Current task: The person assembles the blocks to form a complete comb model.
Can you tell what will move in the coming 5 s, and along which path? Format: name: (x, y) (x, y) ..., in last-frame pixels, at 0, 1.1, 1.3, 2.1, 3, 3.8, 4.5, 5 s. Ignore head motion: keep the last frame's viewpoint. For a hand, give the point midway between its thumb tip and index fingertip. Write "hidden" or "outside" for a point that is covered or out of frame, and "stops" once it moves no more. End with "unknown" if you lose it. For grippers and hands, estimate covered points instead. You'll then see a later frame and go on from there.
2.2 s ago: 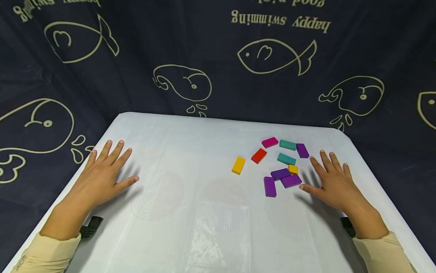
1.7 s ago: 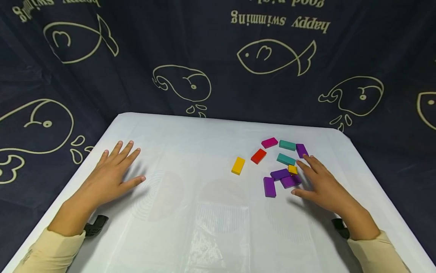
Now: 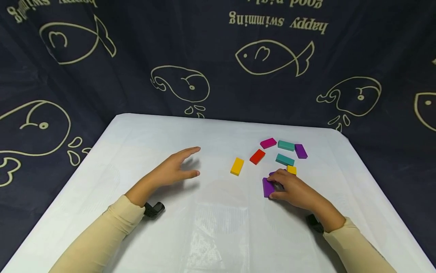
yellow rectangular block: (237, 166) (237, 166) (238, 166) (236, 167) (219, 148) (213, 142) stops
left hand: (200, 161) (235, 163) (238, 164) (238, 168) (220, 149) (213, 143) stops

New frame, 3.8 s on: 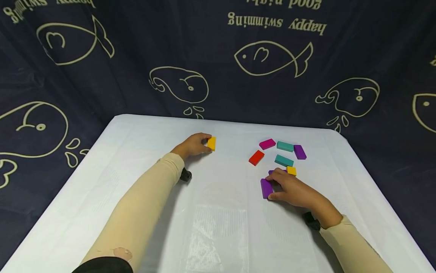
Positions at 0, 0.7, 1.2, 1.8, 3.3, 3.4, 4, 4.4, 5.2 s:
purple rectangular block: (266, 188) (267, 188) (266, 187) (245, 168) (211, 158) stops
right hand: (268, 191) (269, 191) (268, 189) (246, 170) (211, 156) stops

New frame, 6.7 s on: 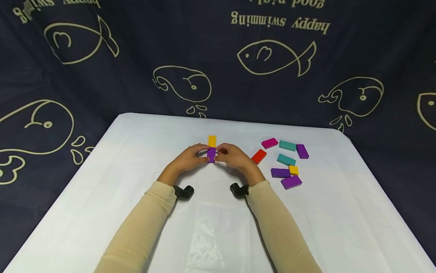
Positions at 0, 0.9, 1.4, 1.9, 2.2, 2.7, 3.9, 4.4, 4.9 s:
red rectangular block: (259, 156) (259, 156) (258, 156) (258, 156) (257, 156) (256, 156) (215, 171) (213, 172) (210, 171)
right hand: (215, 155) (254, 150) (262, 155) (261, 157) (261, 157) (261, 156) (217, 171) (215, 174) (213, 173)

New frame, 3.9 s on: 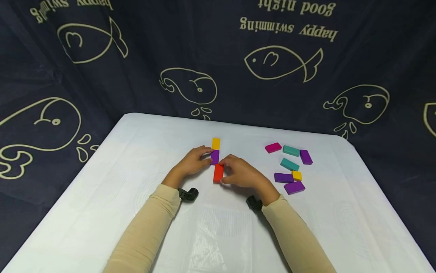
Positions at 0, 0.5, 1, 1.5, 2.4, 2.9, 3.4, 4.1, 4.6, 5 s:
left hand: (212, 156) (212, 155) (212, 156) (213, 156) (212, 159) (211, 166) stops
right hand: (221, 173) (219, 176) (217, 175) (216, 174) (217, 172) (218, 171) (243, 161) (306, 170) (301, 177) (300, 177)

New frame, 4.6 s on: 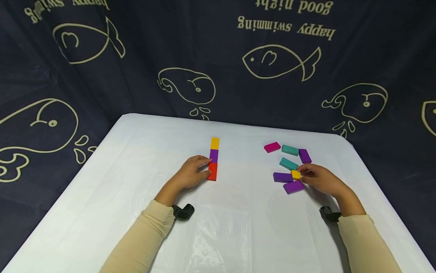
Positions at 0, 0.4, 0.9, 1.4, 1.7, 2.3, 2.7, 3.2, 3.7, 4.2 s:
small yellow square block: (296, 174) (296, 175) (297, 175) (296, 172) (286, 169) (250, 168) (230, 170) (217, 177) (211, 181) (210, 185)
right hand: (300, 176) (300, 177) (300, 177) (300, 174) (291, 170) (254, 170) (233, 172) (221, 178) (216, 182) (214, 186)

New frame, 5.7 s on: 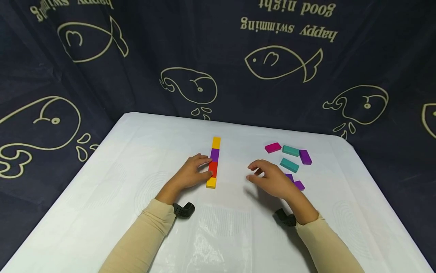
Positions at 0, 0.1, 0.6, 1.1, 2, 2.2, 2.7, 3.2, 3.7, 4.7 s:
purple rectangular block: (298, 186) (298, 186) (298, 186) (298, 186) (293, 188) (292, 188) (293, 187) (295, 187) (288, 184) (245, 184)
left hand: (211, 167) (212, 168) (212, 172) (210, 176) (210, 177) unknown
right hand: (249, 174) (257, 175) (297, 181) (301, 187) (297, 190) (296, 191) (296, 190) (298, 189) (289, 185) (247, 185)

